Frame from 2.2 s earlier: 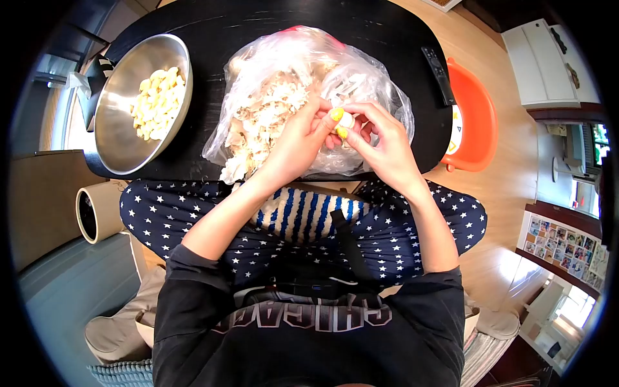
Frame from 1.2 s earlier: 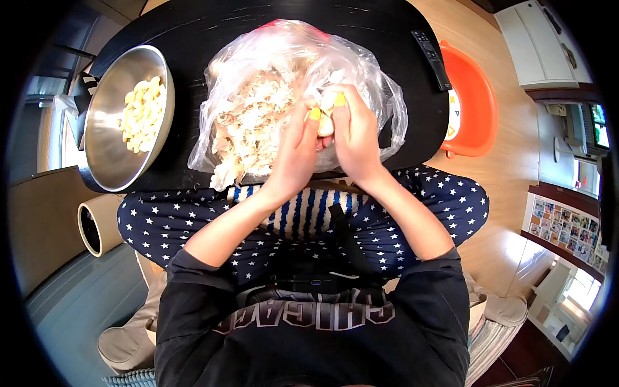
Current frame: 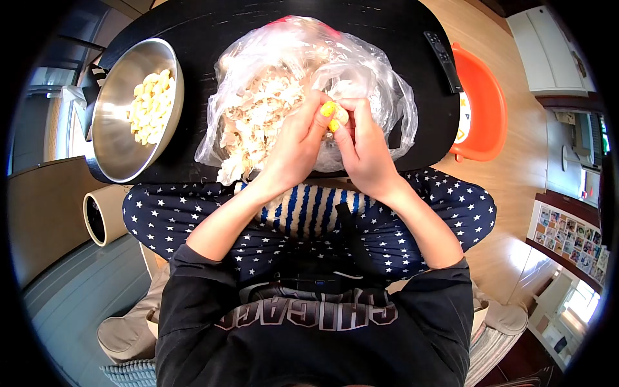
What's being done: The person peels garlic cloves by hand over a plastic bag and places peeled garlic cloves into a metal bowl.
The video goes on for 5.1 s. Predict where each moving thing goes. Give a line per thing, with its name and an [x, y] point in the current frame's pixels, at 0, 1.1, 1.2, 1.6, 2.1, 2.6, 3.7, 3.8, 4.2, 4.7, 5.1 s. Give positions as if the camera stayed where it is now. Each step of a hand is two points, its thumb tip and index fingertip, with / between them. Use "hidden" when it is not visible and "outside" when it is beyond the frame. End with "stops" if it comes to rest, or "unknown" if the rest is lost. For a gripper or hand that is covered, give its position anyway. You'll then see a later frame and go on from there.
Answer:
garlic clove: [339, 113] [328, 98] [328, 99] [306, 98] [297, 102] [279, 88] [297, 104] [290, 99] [276, 89] [294, 96] [290, 106]
left hand: [330, 110]/[333, 113] [317, 99]/[322, 99] [316, 101]/[321, 99] [297, 108]/[304, 93] [286, 113]/[291, 100] [262, 97]/[275, 87] [287, 117]/[296, 105] [278, 109]/[291, 97] [260, 99]/[272, 88] [283, 108]/[286, 93] [287, 118]/[287, 101]
right hand: [334, 126]/[337, 109] [340, 115]/[341, 99] [340, 110]/[341, 97] [318, 105]/[316, 91] [308, 109]/[306, 97] [301, 117]/[299, 106] [306, 110]/[307, 99] [302, 115]/[303, 107] [305, 114]/[301, 100] [305, 110]/[299, 93] [303, 118]/[299, 102]

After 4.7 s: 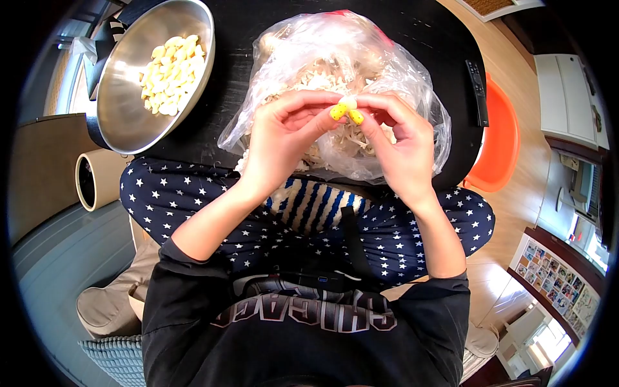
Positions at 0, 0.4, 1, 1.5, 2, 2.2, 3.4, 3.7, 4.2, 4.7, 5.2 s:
garlic clove: [348, 103] [341, 111] [342, 113] [340, 113] [352, 103] [348, 106] [352, 100] [354, 107] [363, 96] [344, 102] [339, 98]
left hand: [335, 113]/[339, 96] [334, 123]/[338, 105] [332, 123]/[335, 111] [328, 118]/[330, 112] [331, 116]/[334, 95] [332, 119]/[337, 99] [335, 116]/[335, 105] [330, 122]/[334, 116] [322, 104]/[317, 102] [336, 112]/[351, 95] [332, 108]/[342, 82]
right hand: [356, 120]/[354, 101] [350, 127]/[353, 111] [354, 126]/[354, 109] [354, 128]/[353, 109] [358, 119]/[359, 104] [355, 123]/[356, 109] [360, 115]/[355, 103] [355, 120]/[356, 106] [371, 107]/[370, 91] [357, 119]/[356, 105] [373, 111]/[380, 113]

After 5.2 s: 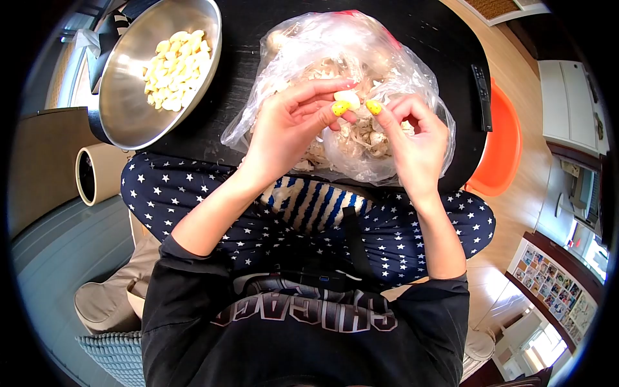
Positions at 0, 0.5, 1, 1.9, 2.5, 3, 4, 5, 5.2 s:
garlic clove: [347, 99] [354, 107] [363, 102] [349, 105] [346, 107] [348, 104] [341, 111] [349, 102] [358, 98]
left hand: [340, 108]/[350, 82] [339, 112]/[344, 90] [345, 116]/[349, 93] [335, 113]/[341, 101] [335, 111]/[340, 101] [335, 112]/[338, 100] [333, 114]/[337, 100] [333, 112]/[335, 99] [332, 107]/[332, 99]
right hand: [380, 112]/[387, 115] [372, 111]/[370, 103] [369, 119]/[375, 89] [363, 125]/[362, 114] [360, 127]/[359, 113] [361, 125]/[360, 113] [358, 125]/[357, 114] [364, 123]/[365, 114] [369, 119]/[373, 106]

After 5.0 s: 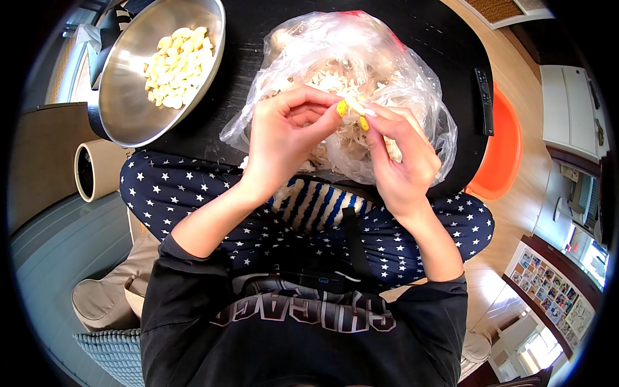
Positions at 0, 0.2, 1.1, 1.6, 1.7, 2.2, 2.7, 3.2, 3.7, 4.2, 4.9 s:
left hand: [338, 114]/[340, 101] [338, 109]/[337, 100] [335, 118]/[339, 104] [344, 115]/[347, 101] [344, 118]/[346, 102] [338, 118]/[342, 104] [338, 117]/[343, 106] [343, 119]/[346, 110] [343, 112]/[345, 99] [341, 119]/[344, 114] [339, 111]/[338, 107]
right hand: [369, 126]/[371, 117] [374, 122]/[379, 109] [362, 127]/[357, 105] [367, 124]/[364, 103] [364, 126]/[362, 105] [362, 126]/[359, 108] [364, 125]/[362, 106] [366, 125]/[366, 108] [369, 122]/[372, 106] [366, 123]/[360, 111] [377, 113]/[370, 97]

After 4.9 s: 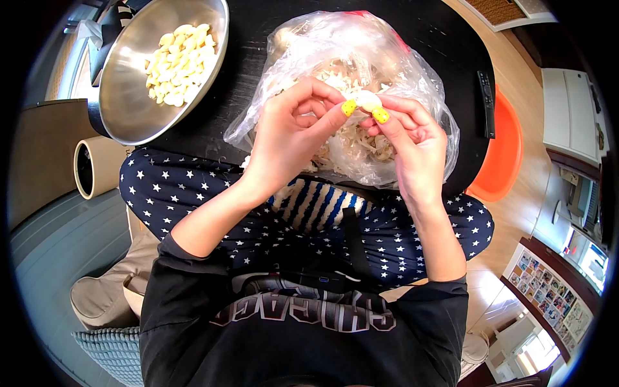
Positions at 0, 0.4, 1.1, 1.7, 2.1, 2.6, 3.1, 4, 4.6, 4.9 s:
garlic clove: [368, 101] [360, 104] [367, 103] [355, 109] [366, 103] [377, 100] [364, 106] [371, 112] stops
left hand: [344, 112]/[343, 108] [351, 119]/[351, 114] [349, 114]/[353, 106] [342, 121]/[347, 113] [347, 120]/[353, 109] [343, 116]/[344, 109] [353, 123]/[358, 105] [350, 124]/[354, 116] stops
right hand: [382, 116]/[375, 99] [372, 125]/[374, 107] [384, 115]/[376, 96] [367, 128]/[365, 110] [378, 117]/[372, 101] [390, 111]/[379, 90] [372, 120]/[367, 90] [381, 116]/[377, 96] [383, 116]/[374, 97] [385, 116]/[361, 100]

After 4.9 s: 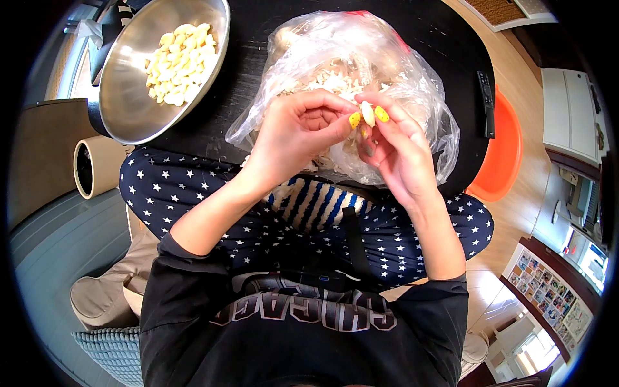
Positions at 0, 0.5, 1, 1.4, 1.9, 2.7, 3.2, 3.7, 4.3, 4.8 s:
garlic clove: [368, 113] [373, 110] [162, 60] hidden hidden hidden hidden hidden hidden hidden
partial garlic bulb: hidden hidden hidden hidden hidden [382, 134] [373, 128] [368, 124] [364, 123] [366, 130]
left hand: [350, 120]/[355, 111] [342, 116]/[344, 115] [334, 132]/[336, 113] [332, 129]/[336, 116] [348, 138]/[350, 133] [355, 140]/[383, 122] [360, 120]/[369, 113] [354, 116]/[362, 106] [357, 118]/[371, 110] [360, 128]/[370, 116]
right hand: [383, 114]/[360, 99] [386, 109]/[361, 97] [167, 48]/[170, 46] [359, 64]/[350, 33] [394, 176]/[384, 164] [394, 143]/[403, 132] [387, 137]/[378, 122] [388, 133]/[387, 119] [385, 121]/[383, 119] [413, 134]/[413, 125]

